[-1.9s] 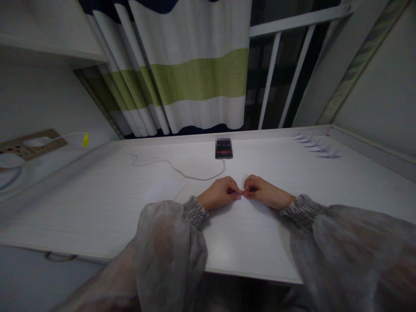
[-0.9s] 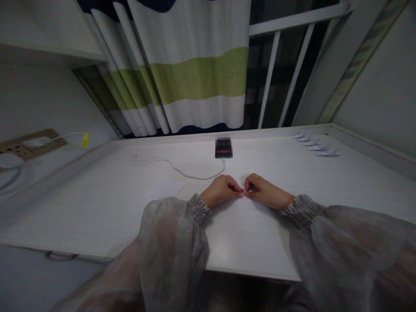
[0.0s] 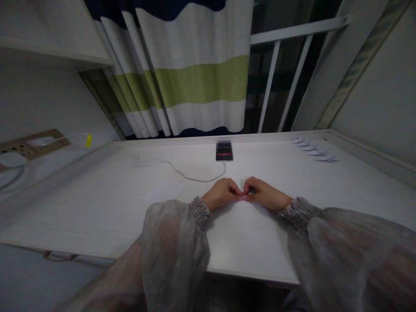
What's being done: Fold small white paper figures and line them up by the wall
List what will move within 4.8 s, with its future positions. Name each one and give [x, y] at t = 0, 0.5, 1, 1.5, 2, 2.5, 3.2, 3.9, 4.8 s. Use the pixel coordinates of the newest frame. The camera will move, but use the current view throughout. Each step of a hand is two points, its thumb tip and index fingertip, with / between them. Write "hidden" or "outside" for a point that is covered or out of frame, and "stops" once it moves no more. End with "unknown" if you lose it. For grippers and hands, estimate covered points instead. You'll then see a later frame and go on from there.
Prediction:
folded white paper figure: [244, 196] [242, 198] [245, 196] [247, 195] [245, 193] [244, 193] [240, 174] [237, 174] [238, 198]
left hand: [244, 199]/[242, 198] [237, 201]/[242, 198] [239, 200]/[242, 201] [247, 199]/[242, 197] [246, 200]/[243, 195] [245, 199]/[243, 194] [240, 180]/[236, 166] [245, 180]/[242, 180] [231, 203]/[245, 198]
right hand: [242, 198]/[246, 195] [248, 199]/[246, 196] [249, 196]/[246, 193] [244, 196]/[247, 194] [246, 196]/[245, 189] [246, 194]/[246, 193] [241, 188]/[245, 188] [245, 181]/[244, 183] [247, 197]/[242, 201]

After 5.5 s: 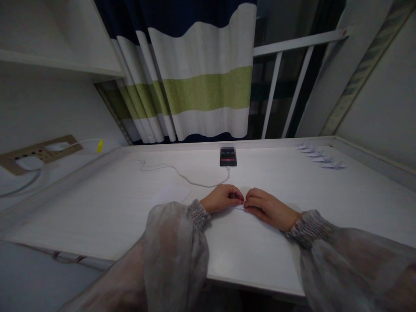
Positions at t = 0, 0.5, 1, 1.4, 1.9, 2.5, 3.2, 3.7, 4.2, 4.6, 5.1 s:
right hand: [245, 208]/[243, 212] [245, 206]/[243, 210] [247, 203]/[246, 208] [246, 203]/[247, 207] [246, 203]/[246, 204] stops

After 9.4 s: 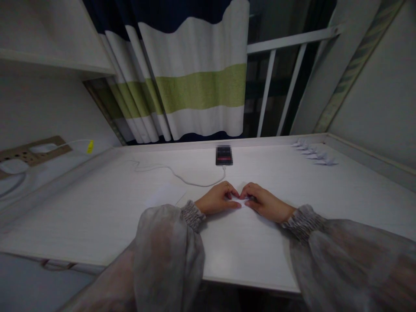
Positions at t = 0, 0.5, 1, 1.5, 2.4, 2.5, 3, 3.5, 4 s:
folded white paper figure: [240, 201] [244, 192] [242, 179] stops
left hand: [242, 207]/[239, 197] [243, 199]/[238, 197] [244, 185]/[239, 186] [246, 189]/[240, 187] [246, 188]/[245, 193] [246, 188]/[245, 191] [244, 188]/[246, 192] [243, 191]/[244, 198] [244, 190]/[245, 198]
right hand: [246, 202]/[241, 201] [244, 196]/[243, 187] [243, 185]/[244, 188] [244, 186]/[247, 189] [245, 186]/[246, 186] [246, 186]/[246, 187] [246, 185]/[247, 187] [246, 188]/[248, 190] [247, 188]/[247, 190]

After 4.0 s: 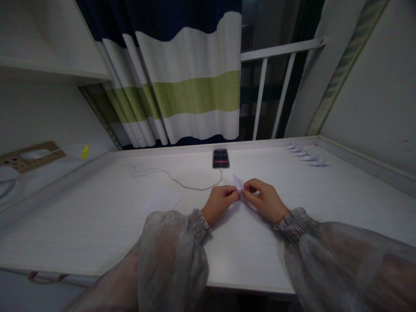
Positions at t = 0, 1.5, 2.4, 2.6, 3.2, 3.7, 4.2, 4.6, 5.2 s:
left hand: [241, 194]/[242, 201] [241, 194]/[240, 202] [238, 195]/[238, 201] [239, 194]/[236, 202] [241, 194]/[237, 203] [244, 193]/[242, 197] [243, 193]/[241, 188] [243, 192]/[240, 188] [246, 194]/[237, 191]

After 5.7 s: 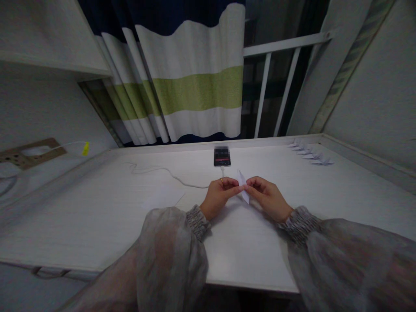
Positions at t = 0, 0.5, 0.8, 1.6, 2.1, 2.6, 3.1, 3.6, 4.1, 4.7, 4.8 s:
folded white paper figure: [243, 187] [243, 189] [242, 190] [242, 191] [241, 191] [241, 192] [240, 193] [242, 200] [242, 203] stops
left hand: [245, 189]/[239, 186] [244, 190]/[238, 187] [243, 190]/[234, 184] [243, 190]/[241, 185] [243, 188]/[242, 188] [246, 189]/[243, 190] [246, 190]/[244, 190] [250, 194]/[245, 196] [250, 195]/[245, 197] [252, 198]/[248, 199] [253, 198]/[248, 200]

